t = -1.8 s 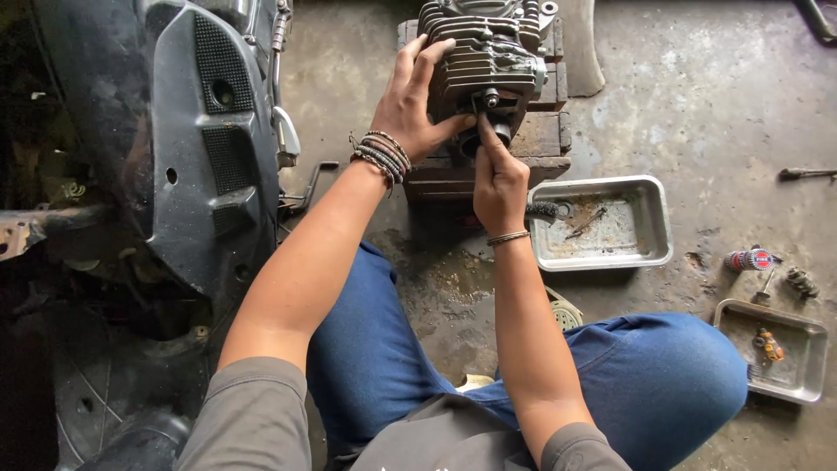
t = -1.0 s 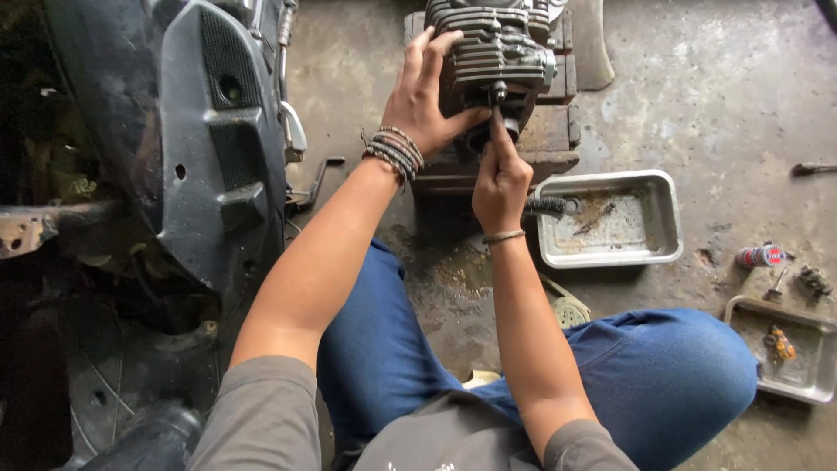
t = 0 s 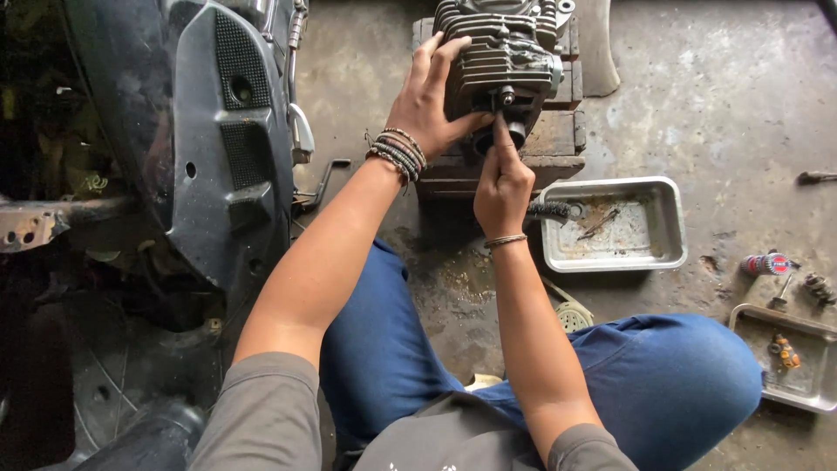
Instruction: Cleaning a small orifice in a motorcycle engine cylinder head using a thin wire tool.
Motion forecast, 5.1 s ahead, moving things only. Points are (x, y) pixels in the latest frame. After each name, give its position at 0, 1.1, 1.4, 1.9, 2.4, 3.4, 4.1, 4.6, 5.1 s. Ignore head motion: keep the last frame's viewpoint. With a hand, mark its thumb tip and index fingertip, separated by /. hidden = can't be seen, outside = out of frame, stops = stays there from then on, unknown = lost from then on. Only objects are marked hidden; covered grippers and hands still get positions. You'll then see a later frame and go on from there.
thin metal wire tool: (494, 109) (485, 115) (507, 119) (494, 149) (452, 137) (494, 139) (496, 114) (487, 121) (491, 131)
left hand: (485, 119)/(466, 40) (486, 122)/(461, 46) (488, 114)/(469, 73) (479, 141)/(465, 143) (417, 108)/(432, 98) (478, 112)/(485, 58) (485, 110)/(485, 116) (480, 111)/(484, 120) (476, 103)/(483, 112)
right hand: (497, 156)/(499, 116) (498, 151)/(490, 119) (532, 140)/(519, 133) (523, 162)/(506, 148) (467, 161)/(461, 151) (503, 163)/(498, 126) (499, 136)/(499, 110) (484, 139)/(492, 116) (501, 171)/(497, 166)

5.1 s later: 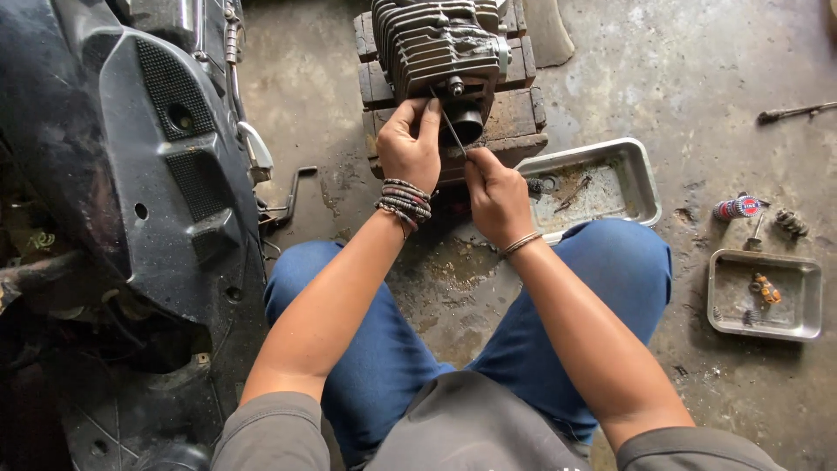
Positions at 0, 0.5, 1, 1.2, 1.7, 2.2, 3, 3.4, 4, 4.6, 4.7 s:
left hand: (431, 102)/(440, 110) (449, 112)/(444, 108) (462, 110)/(392, 53) (463, 112)/(381, 37) (463, 102)/(384, 31) (470, 108)/(390, 30) (468, 107)/(391, 31) (467, 102)/(394, 32) (464, 100)/(394, 31) stops

